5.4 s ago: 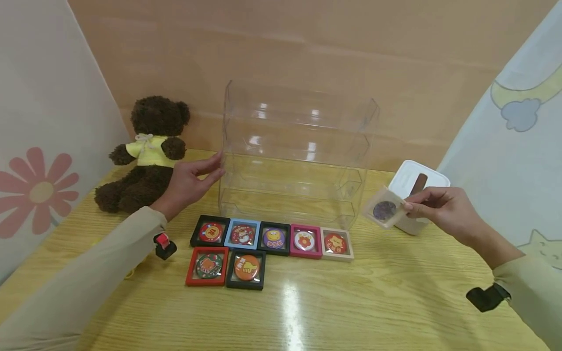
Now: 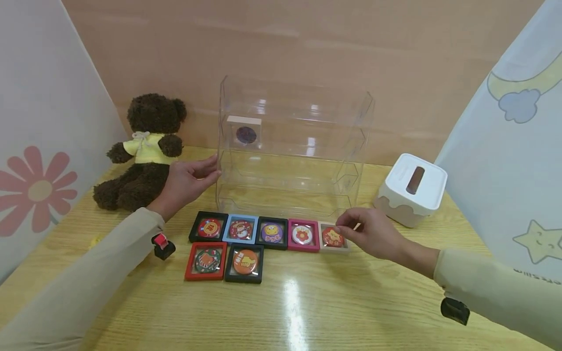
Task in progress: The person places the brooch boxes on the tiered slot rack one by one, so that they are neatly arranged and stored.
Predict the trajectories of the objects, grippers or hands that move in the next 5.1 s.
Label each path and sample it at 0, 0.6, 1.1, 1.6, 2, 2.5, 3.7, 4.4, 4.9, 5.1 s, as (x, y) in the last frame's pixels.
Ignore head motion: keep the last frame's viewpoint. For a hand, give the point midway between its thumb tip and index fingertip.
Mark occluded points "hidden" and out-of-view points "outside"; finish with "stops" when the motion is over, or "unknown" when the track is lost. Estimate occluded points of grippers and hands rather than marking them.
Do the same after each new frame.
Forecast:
beige box with red star brooch: (333, 237) (333, 237) (333, 237) (334, 237) (336, 239) (341, 240) (354, 218) (353, 181) (341, 159) (334, 152)
right hand: (342, 233) (355, 242) (351, 237) (351, 239) (351, 240) (356, 245) (380, 220) (381, 185) (368, 163) (361, 156)

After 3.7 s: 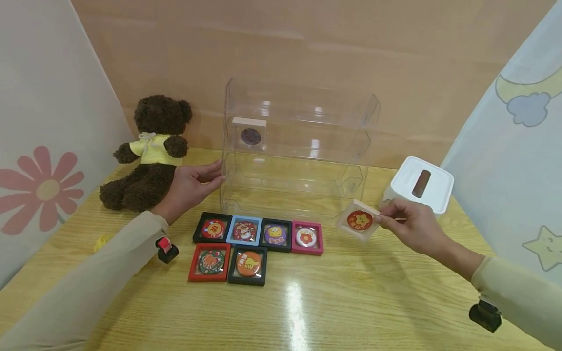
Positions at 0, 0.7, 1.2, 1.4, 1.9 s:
beige box with red star brooch: (359, 220) (359, 183) (346, 161) (340, 154) (325, 144)
right hand: (385, 222) (387, 187) (373, 165) (366, 157) (350, 148)

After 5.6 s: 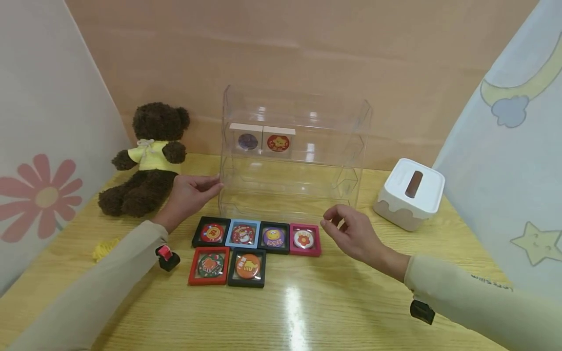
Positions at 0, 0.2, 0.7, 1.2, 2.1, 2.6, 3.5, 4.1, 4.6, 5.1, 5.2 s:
pink box with flower brooch: (305, 239) (305, 239) (305, 239) (306, 239) (306, 241) (307, 241) (311, 238) (314, 226) (318, 201) (317, 175) (316, 168)
right hand: (328, 224) (327, 235) (324, 241) (322, 243) (321, 243) (322, 245) (330, 235) (336, 226) (342, 201) (343, 174) (342, 166)

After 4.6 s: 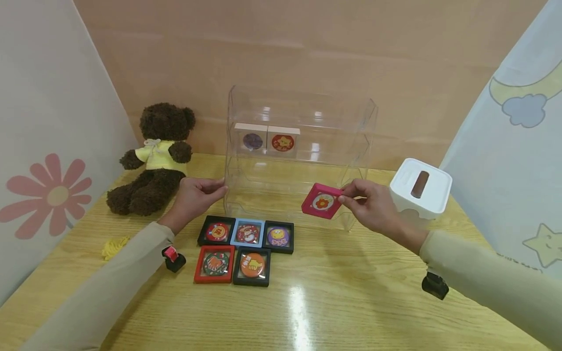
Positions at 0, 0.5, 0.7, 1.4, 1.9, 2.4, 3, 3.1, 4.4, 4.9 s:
pink box with flower brooch: (322, 201) (322, 175) (320, 167) (322, 136) (319, 136) (318, 140) (315, 143) stops
right hand: (346, 201) (348, 174) (347, 166) (346, 132) (342, 130) (339, 134) (335, 137) (336, 137) (309, 229) (301, 239)

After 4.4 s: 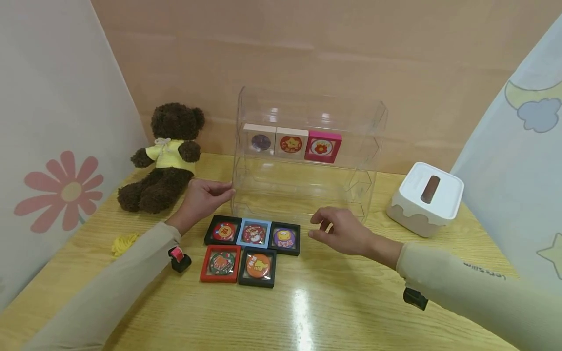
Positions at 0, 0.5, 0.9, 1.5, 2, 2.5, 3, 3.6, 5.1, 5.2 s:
black box with purple and yellow brooch: (284, 238) (284, 238) (285, 238) (288, 240) (294, 238) (304, 232) (328, 199) (349, 164) (369, 124) (366, 124)
right hand: (315, 231) (308, 240) (302, 238) (303, 239) (309, 239) (324, 232) (351, 199) (375, 162) (397, 117) (395, 116)

